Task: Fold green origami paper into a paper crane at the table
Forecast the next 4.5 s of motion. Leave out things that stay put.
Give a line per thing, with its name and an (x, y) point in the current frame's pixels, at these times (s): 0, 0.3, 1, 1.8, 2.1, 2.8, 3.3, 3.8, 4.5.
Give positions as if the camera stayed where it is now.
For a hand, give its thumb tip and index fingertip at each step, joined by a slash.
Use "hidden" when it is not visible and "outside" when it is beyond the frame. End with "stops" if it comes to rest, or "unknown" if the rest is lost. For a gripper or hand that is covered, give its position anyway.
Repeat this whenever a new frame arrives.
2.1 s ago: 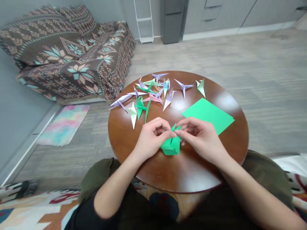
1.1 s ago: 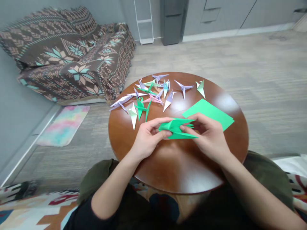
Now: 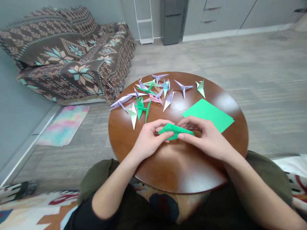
partly folded green origami paper: (175, 132) (173, 134) (177, 136) (173, 134) (176, 135) (176, 139) (176, 136) (180, 132) (181, 127)
left hand: (178, 135)/(175, 126) (177, 131)/(174, 130) (184, 146)/(177, 146) (179, 137)/(174, 135) (176, 132)/(170, 132) (172, 133)/(170, 136) (171, 133)/(169, 135) (179, 138)/(173, 136) (177, 133)/(173, 135)
right hand: (174, 136)/(177, 130) (173, 135)/(178, 135) (171, 137)/(177, 135) (173, 136)/(178, 141) (177, 131)/(178, 135) (182, 135)/(182, 137) (179, 132)/(180, 135) (183, 127)/(185, 130) (176, 135)/(181, 124)

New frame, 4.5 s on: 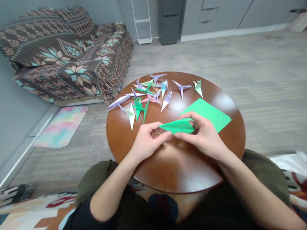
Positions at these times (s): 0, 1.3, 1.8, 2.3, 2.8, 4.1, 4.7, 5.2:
partly folded green origami paper: (178, 127) (163, 122) (173, 124) (173, 128) (172, 128) (170, 130) (171, 133) (172, 128)
left hand: (175, 133)/(171, 135) (159, 119)/(155, 125) (175, 134)/(165, 118) (167, 131)/(173, 133) (176, 134)/(170, 128) (169, 126)/(174, 124) (174, 132)/(170, 132) (174, 133)/(170, 128)
right hand: (174, 135)/(178, 125) (171, 139)/(175, 128) (176, 128)/(180, 125) (181, 128)/(175, 134) (172, 135)/(180, 121) (179, 132)/(171, 130) (177, 129)/(179, 135) (172, 132)/(174, 135)

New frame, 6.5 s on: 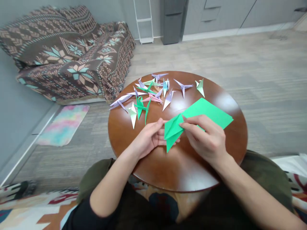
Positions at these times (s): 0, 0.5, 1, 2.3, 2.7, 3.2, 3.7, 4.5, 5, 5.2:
partly folded green origami paper: (173, 131) (169, 125) (172, 126) (171, 126) (177, 122) (175, 133) (182, 135) (185, 140) stops
left hand: (166, 119)/(177, 125) (172, 126)/(170, 118) (170, 126)/(170, 124) (167, 124)/(169, 116) (170, 121)/(170, 116) (174, 133)/(167, 127) (183, 140)/(180, 135) (184, 145)/(180, 148) (187, 148)/(179, 146) (186, 144)/(173, 135)
right hand: (186, 126)/(180, 129) (176, 132)/(176, 116) (175, 130)/(177, 124) (179, 130)/(174, 136) (180, 128)/(175, 129) (178, 142)/(175, 139) (187, 139)/(185, 136) (189, 146)/(192, 145) (189, 147)/(192, 150) (190, 144)/(195, 149)

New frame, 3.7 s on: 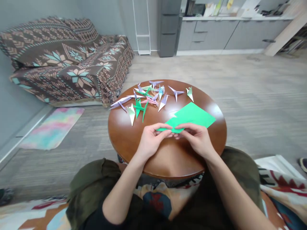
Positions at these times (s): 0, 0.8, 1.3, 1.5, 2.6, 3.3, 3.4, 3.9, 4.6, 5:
partly folded green origami paper: (173, 128) (176, 132) (177, 134) (176, 132) (172, 129) stops
left hand: (174, 131)/(172, 129) (175, 137)/(171, 139) (177, 138)/(171, 138) (176, 134)/(166, 129) (171, 125)/(170, 127) (171, 125)/(171, 126) (171, 125)/(171, 126) (170, 124)/(169, 127) (157, 117)/(158, 121) (176, 132)/(174, 129)
right hand: (177, 132)/(176, 129) (178, 136)/(181, 137) (178, 138)/(181, 140) (180, 135)/(183, 139) (175, 133)/(179, 131) (175, 133)/(179, 134) (175, 133)/(179, 132) (175, 133)/(178, 133) stops

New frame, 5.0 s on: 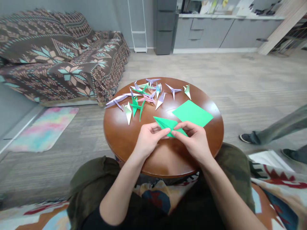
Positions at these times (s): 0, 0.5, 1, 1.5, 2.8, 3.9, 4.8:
partly folded green origami paper: (169, 126) (169, 125) (169, 126) (168, 126) (167, 131) (169, 125) (163, 134)
left hand: (174, 130)/(172, 127) (173, 129)/(171, 128) (174, 129)/(171, 128) (173, 128)/(169, 129) (158, 119)/(156, 123) (169, 129)/(168, 130) (154, 120)/(153, 123)
right hand: (171, 132)/(174, 132) (170, 133)/(174, 131) (171, 132)/(172, 132) (168, 134)/(173, 131) (165, 138)/(169, 130) (170, 136)/(172, 133) (162, 142)/(166, 146)

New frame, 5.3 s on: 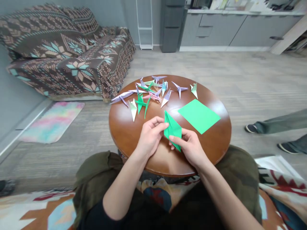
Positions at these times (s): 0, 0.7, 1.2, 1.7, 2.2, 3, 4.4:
partly folded green origami paper: (173, 130) (175, 125) (176, 134) (183, 119) (177, 124) (176, 122) (176, 125)
left hand: (172, 124)/(164, 126) (170, 122)/(167, 122) (175, 134)/(173, 128) (178, 131)/(175, 115) (177, 131)/(176, 128) (179, 129)/(173, 129) (176, 127)/(178, 125)
right hand: (167, 138)/(170, 140) (169, 134)/(170, 136) (182, 129)/(186, 124) (194, 120)/(199, 122) (179, 133)/(182, 131) (179, 129)/(181, 132) (178, 129)/(184, 134)

